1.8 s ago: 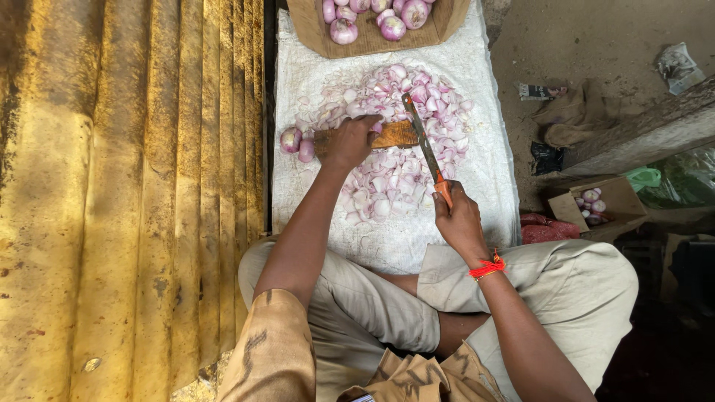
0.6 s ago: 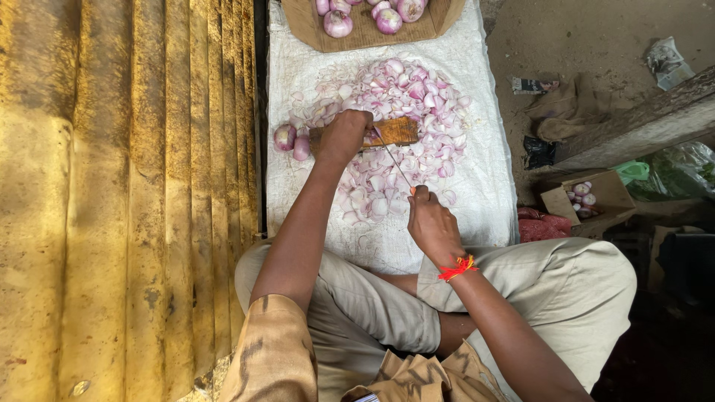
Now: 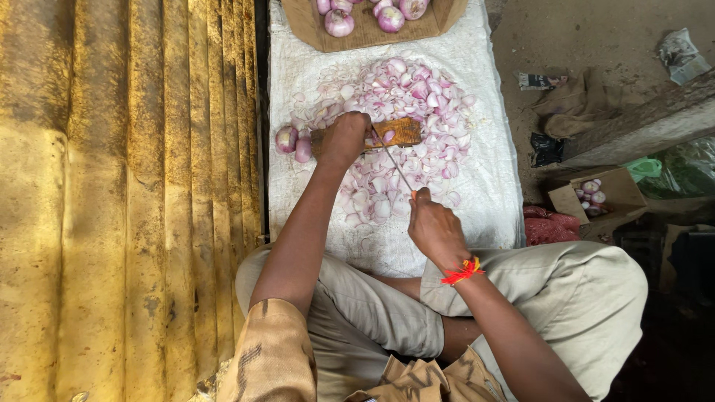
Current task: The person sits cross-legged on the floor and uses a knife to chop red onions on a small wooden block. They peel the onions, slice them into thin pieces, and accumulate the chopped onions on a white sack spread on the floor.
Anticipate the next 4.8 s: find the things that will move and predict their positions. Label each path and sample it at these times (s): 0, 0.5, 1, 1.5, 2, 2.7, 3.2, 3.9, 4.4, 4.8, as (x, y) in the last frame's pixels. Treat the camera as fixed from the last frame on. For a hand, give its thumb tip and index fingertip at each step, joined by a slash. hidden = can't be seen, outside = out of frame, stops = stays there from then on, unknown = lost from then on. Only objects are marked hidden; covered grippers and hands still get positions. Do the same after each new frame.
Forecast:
knife with orange handle: (400, 172) (396, 169) (396, 170) (393, 175) (392, 175) (391, 177) (385, 178) (408, 148) (411, 147) (411, 141)
cut red onion piece: (369, 135) (367, 136) (366, 134) (363, 134) (359, 134) (354, 136) hidden hidden hidden hidden
pale peeled red onion: (304, 148) (304, 148) (304, 148) (304, 148) (304, 148) (304, 148) (304, 148) (301, 137) (340, 132) (366, 127)
left hand: (359, 134)/(367, 130) (358, 136)/(363, 133) (354, 134)/(359, 132) (354, 133)/(357, 133) (350, 137)/(356, 133) (349, 136)/(353, 133) (297, 138)/(289, 133) (302, 137)/(302, 132) (334, 136)/(344, 120) (359, 138)/(369, 116)
right hand: (412, 200)/(422, 204) (406, 191)/(415, 195) (405, 194)/(415, 195) (401, 202)/(413, 203) (405, 206)/(414, 206) (405, 209)/(412, 207) (405, 203)/(414, 204) (424, 184)/(432, 186) stops

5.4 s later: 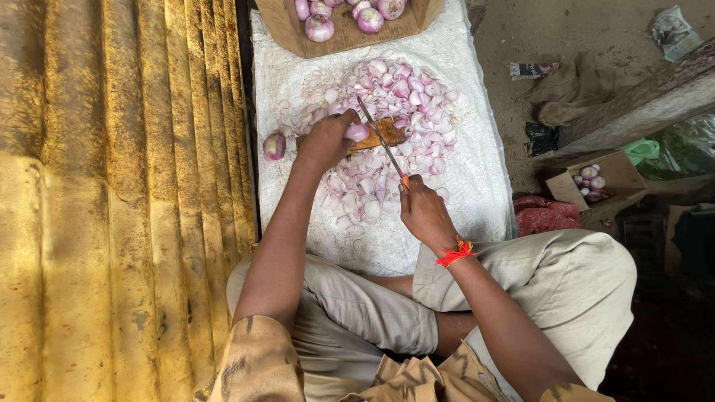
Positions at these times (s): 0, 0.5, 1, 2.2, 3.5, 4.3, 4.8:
knife with orange handle: (388, 151) (388, 162) (386, 165) (382, 162) (381, 167) stops
left hand: (351, 144)/(355, 123) (342, 138)/(356, 123) (345, 132)/(351, 125) (339, 135)/(345, 131) (344, 138)/(344, 131) stops
right hand: (402, 189)/(410, 192) (401, 192)/(412, 197) (402, 192)/(413, 199) (393, 187)/(406, 191) (392, 188)/(404, 189) (388, 187)/(400, 190) (385, 186)/(399, 189)

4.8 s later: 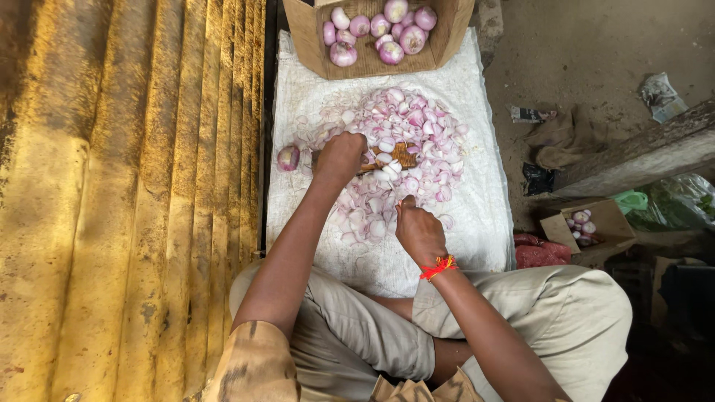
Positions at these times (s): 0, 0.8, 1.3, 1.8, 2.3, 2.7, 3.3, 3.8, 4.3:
right hand: (396, 204)/(408, 209) (403, 213)/(414, 218) (404, 209)/(414, 213) (410, 211)/(420, 215) (407, 215)/(418, 220) (408, 215)/(418, 221) (403, 215)/(414, 219) (401, 212)/(413, 215) (397, 208)/(408, 212)

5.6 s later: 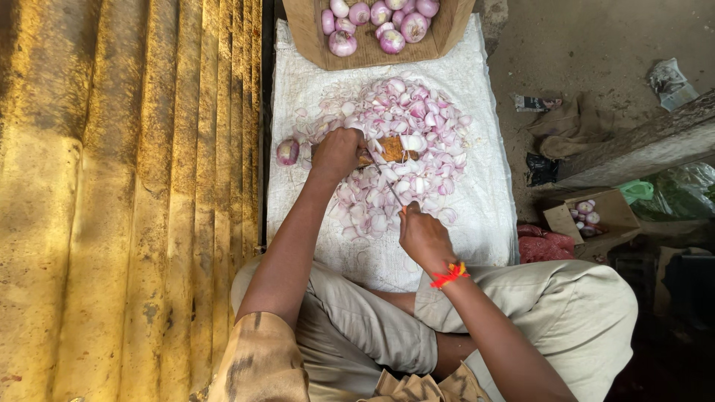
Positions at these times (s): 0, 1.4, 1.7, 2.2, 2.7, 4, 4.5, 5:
knife with orange handle: (392, 190) (399, 184) (395, 188) (392, 189) (393, 190) (397, 177) (420, 162) (418, 162)
red onion with purple skin: (287, 152) (287, 152) (287, 152) (287, 152) (287, 152) (292, 150) (317, 117) (367, 145)
left hand: (356, 151)/(361, 148) (359, 150)/(364, 147) (363, 149)/(364, 148) (354, 151)/(357, 148) (354, 152)/(360, 150) (299, 153)/(289, 144) (321, 129)/(317, 103) (361, 156)/(376, 137)
right hand: (403, 215)/(414, 219) (410, 212)/(420, 216) (405, 213)/(417, 216) (404, 217)/(415, 221) (403, 217)/(413, 222) (412, 208)/(422, 208) (434, 194)/(445, 197) (431, 195)/(438, 199)

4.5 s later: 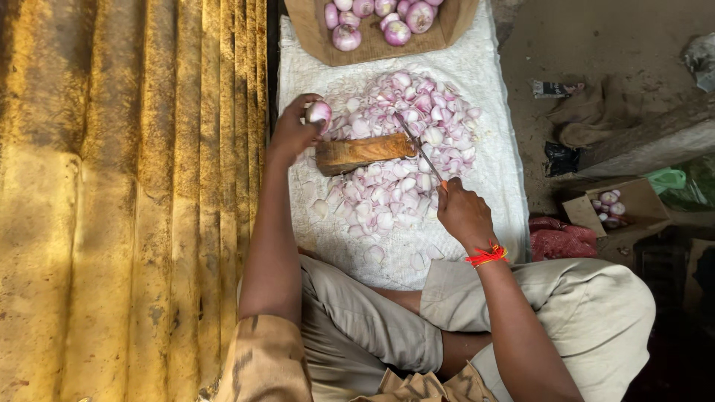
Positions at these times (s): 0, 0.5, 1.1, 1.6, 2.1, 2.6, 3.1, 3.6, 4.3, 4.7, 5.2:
knife with orange handle: (425, 156) (421, 157) (418, 161) (410, 181) (419, 198) stops
red onion with purple skin: (318, 114) (369, 140) (374, 141) (390, 143) (419, 163) (416, 169) (419, 169) (423, 160) (424, 153) (421, 152) (423, 158)
left hand: (323, 126)/(318, 99) (363, 152)/(378, 132) (368, 155)/(378, 132) (386, 150)/(400, 131) (414, 170)/(433, 154) (415, 176)/(432, 161) (415, 175)/(433, 159) (414, 169)/(437, 149) (417, 164)/(437, 143) stops
right hand: (439, 190)/(451, 192) (435, 191)/(443, 195) (431, 195)/(440, 197) (423, 212)/(432, 210) (437, 184)/(444, 159) (440, 183)/(444, 170) (444, 179)/(449, 173) (524, 158)/(529, 158) (628, 173)/(640, 179) (521, 164)/(526, 165) (436, 182)/(448, 161)

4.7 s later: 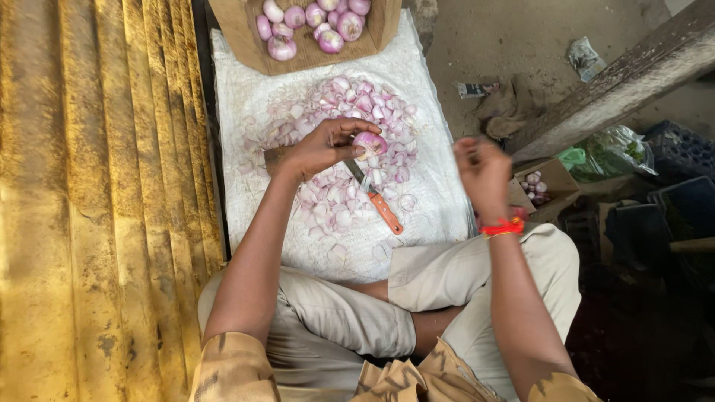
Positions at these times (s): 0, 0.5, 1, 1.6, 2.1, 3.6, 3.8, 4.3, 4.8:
knife with orange handle: (370, 190) (370, 190) (370, 190) (357, 167) (291, 134) (353, 152) (362, 131) (367, 174) (286, 152)
red onion with purple skin: (369, 145) (370, 151) (352, 135) (292, 95) (230, 75) (261, 81) (281, 88) (294, 98) (253, 76)
left hand: (364, 156)/(378, 135) (369, 157)/(381, 138) (351, 141)/(358, 122) (292, 102)/(291, 74) (227, 79)/(217, 48) (261, 88)/(254, 57) (281, 99)/(278, 67) (293, 103)/(295, 74) (248, 82)/(244, 49)
right hand: (456, 148)/(461, 149) (385, 171)/(393, 150) (386, 194)/(399, 182) (374, 203)/(378, 203) (306, 146)/(307, 150) (369, 174)/(372, 165) (382, 166)/(387, 159) (372, 190)/(372, 173) (316, 174)/(303, 150)

